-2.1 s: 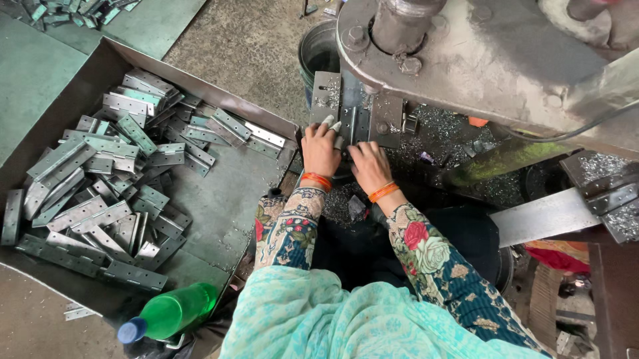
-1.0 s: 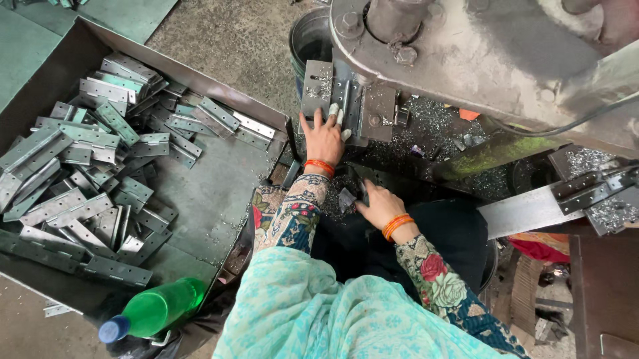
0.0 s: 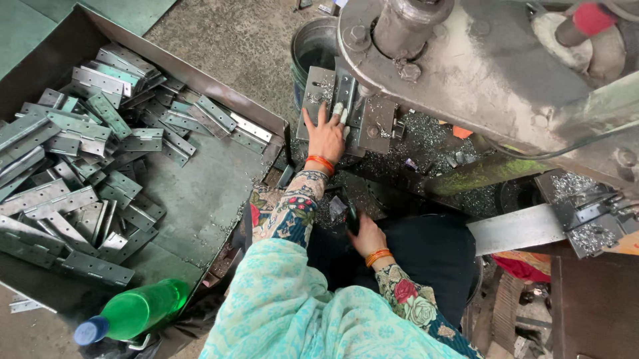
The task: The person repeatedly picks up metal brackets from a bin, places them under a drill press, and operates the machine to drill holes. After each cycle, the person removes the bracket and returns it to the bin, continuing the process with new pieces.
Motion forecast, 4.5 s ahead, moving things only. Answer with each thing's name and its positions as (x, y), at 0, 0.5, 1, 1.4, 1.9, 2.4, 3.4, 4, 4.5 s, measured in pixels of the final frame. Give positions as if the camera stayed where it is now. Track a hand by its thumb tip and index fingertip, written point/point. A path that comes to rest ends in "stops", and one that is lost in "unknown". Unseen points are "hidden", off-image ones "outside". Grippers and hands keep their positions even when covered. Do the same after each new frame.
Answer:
dark drill press feed lever: (351, 214) (355, 192) (360, 208) (357, 192) stops
steel hinge with holes: (346, 97) (348, 85) (347, 86) (347, 86) (347, 86) (347, 86) (347, 86) (347, 86) (351, 82)
steel hinge with holes: (250, 133) (250, 133) (250, 133) (247, 131) (230, 164) (211, 210) (230, 155) (347, 133) (349, 121)
left hand: (341, 130)/(340, 122) (345, 119)/(341, 107) (338, 118)/(329, 112) (270, 150)/(267, 145) (254, 182)/(249, 181) (219, 215)/(192, 201) (237, 159)/(207, 131) (346, 160)/(336, 137) (343, 144)/(338, 129)
right hand: (347, 229)/(362, 207) (353, 210)/(365, 189) (357, 221)/(366, 195) (354, 208)/(363, 184) (356, 206)/(364, 182) (359, 206)/(364, 183) (352, 210)/(361, 184) stops

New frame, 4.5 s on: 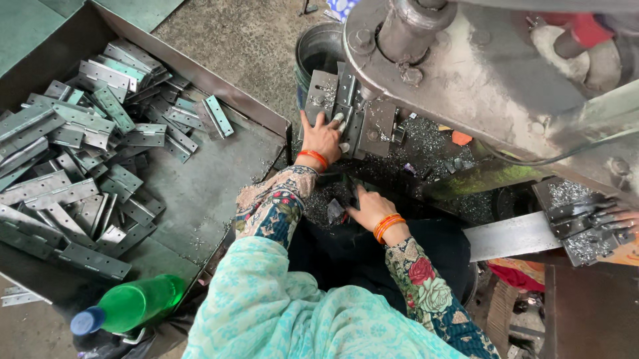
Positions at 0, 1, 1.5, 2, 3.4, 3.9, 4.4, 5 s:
dark drill press feed lever: (352, 191) (354, 194) (355, 210) (351, 214) (352, 202) (351, 199) (363, 185) (350, 183)
steel hinge with holes: (346, 125) (342, 114) (345, 109) (343, 101) (342, 90) (342, 134) (341, 151) (344, 136)
left hand: (340, 148)/(335, 133) (338, 138)/(337, 127) (336, 134)/(337, 126) (339, 131)/(339, 125) (337, 124)/(336, 117) (330, 166)/(329, 156) (330, 157)/(326, 150) (324, 135)/(317, 116)
right hand: (347, 209)/(359, 186) (351, 209)/(360, 192) (349, 223)/(362, 200) (345, 226)/(357, 208) (348, 216)/(358, 201) (348, 212)/(359, 191) (356, 190)/(368, 170) (356, 165)/(352, 152)

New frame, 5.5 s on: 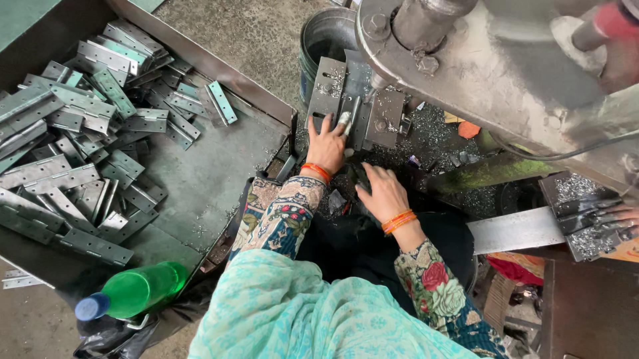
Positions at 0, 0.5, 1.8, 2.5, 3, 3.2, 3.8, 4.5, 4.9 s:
dark drill press feed lever: (361, 178) (354, 206) (352, 208) (355, 210) (353, 186) (353, 183) (363, 186) (357, 185) (361, 181)
steel hinge with holes: (351, 117) (351, 109) (356, 87) (356, 78) stops
steel hinge with holes: hidden hidden hidden hidden hidden hidden hidden (143, 155) (152, 167)
steel hinge with holes: hidden hidden hidden hidden hidden hidden hidden (226, 145) (247, 149)
left hand: (343, 152)/(342, 137) (341, 149)/(340, 137) (353, 119)/(348, 111) (352, 115)/(348, 103) (268, 105)/(261, 96) (223, 125)/(208, 119) (201, 95)/(178, 92) (219, 157)/(192, 150) (194, 167)/(187, 158)
right hand: (359, 187)/(367, 162) (348, 220)/(360, 200) (348, 221)/(360, 204) (348, 223)/(361, 199) (354, 202)/(362, 182) (350, 199)/(360, 177) (362, 200)/(371, 179) stops

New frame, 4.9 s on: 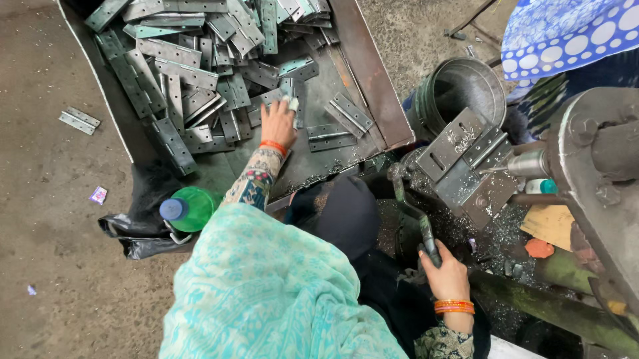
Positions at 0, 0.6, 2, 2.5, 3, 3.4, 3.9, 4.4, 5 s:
dark drill press feed lever: (429, 240) (431, 241) (431, 236) (431, 239) (428, 239) (425, 234) (390, 248) (416, 232) (402, 242)
steel hinge with holes: hidden hidden (350, 122) (499, 221) (452, 188) (457, 172) (456, 169) (463, 164) (465, 158)
steel hinge with holes: (264, 106) (270, 171) stops
steel hinge with holes: (293, 102) (297, 125) stops
steel hinge with holes: (298, 70) (301, 67) (305, 105) stops
left hand: (291, 127)/(290, 116) (279, 76)/(281, 73) (346, 132)/(360, 108) (476, 211)/(495, 212) (420, 201)/(429, 192) (435, 194)/(435, 184) (440, 193)/(439, 186) (438, 185)/(434, 178) (442, 176)/(441, 170)
right hand: (421, 254)/(436, 241) (424, 253)/(440, 242) (421, 247)/(432, 237) (422, 248)/(432, 242) (417, 248)/(432, 238) (414, 244)/(429, 238) (378, 257)/(404, 243) (406, 242)/(423, 235) (389, 252)/(412, 239)

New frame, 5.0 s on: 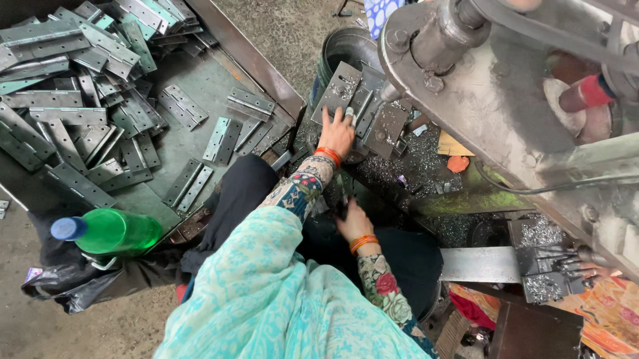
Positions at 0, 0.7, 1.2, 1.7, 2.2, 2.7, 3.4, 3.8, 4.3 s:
dark drill press feed lever: (341, 202) (347, 196) (341, 209) (343, 201) (340, 204) (347, 195) (353, 185) (353, 185) (347, 190)
steel hinge with holes: (362, 108) (370, 101) (369, 102) (368, 92) (372, 92) (359, 132) (368, 147) (361, 130) (358, 117)
left hand: (351, 131)/(349, 126) (356, 126)/(355, 119) (352, 132)/(352, 127) (355, 122)/(354, 116) (356, 121)/(356, 111) (338, 161)/(337, 152) (349, 145)/(346, 136) (334, 125)/(330, 108) (339, 147)/(341, 139)
right hand: (334, 216)/(351, 197) (339, 207)/(356, 190) (331, 220)/(348, 205) (337, 213)/(353, 196) (333, 218)/(350, 201) (341, 207)/(355, 195) (376, 169)/(392, 152) (370, 157)/(372, 148) (340, 205)/(356, 181)

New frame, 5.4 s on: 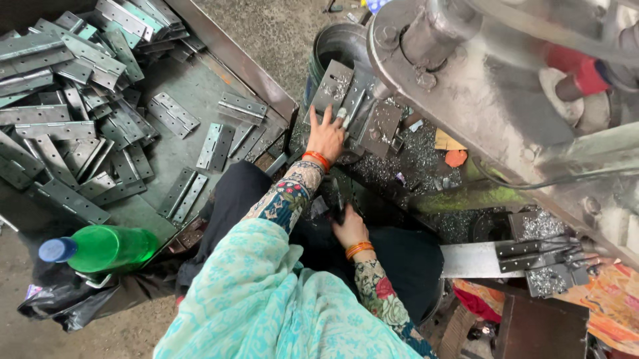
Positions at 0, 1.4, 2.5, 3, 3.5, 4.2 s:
dark drill press feed lever: (337, 207) (343, 203) (346, 191) (346, 193) (345, 188) (345, 195)
steel hinge with holes: (352, 108) (364, 81) (363, 88) (363, 88) (364, 88) (363, 80)
steel hinge with holes: (184, 195) (184, 195) (216, 165) (356, 132) (353, 127) (351, 118)
left hand: (341, 134)/(340, 127) (350, 115)/(348, 105) (218, 146)/(207, 124) (342, 124)/(345, 113) (341, 140)/(342, 132) (338, 144)/(337, 139)
right hand: (330, 214)/(347, 199) (334, 212)/(350, 196) (340, 206)/(352, 190) (340, 208)/(354, 190) (341, 201)/(354, 187) (340, 210)/(351, 200)

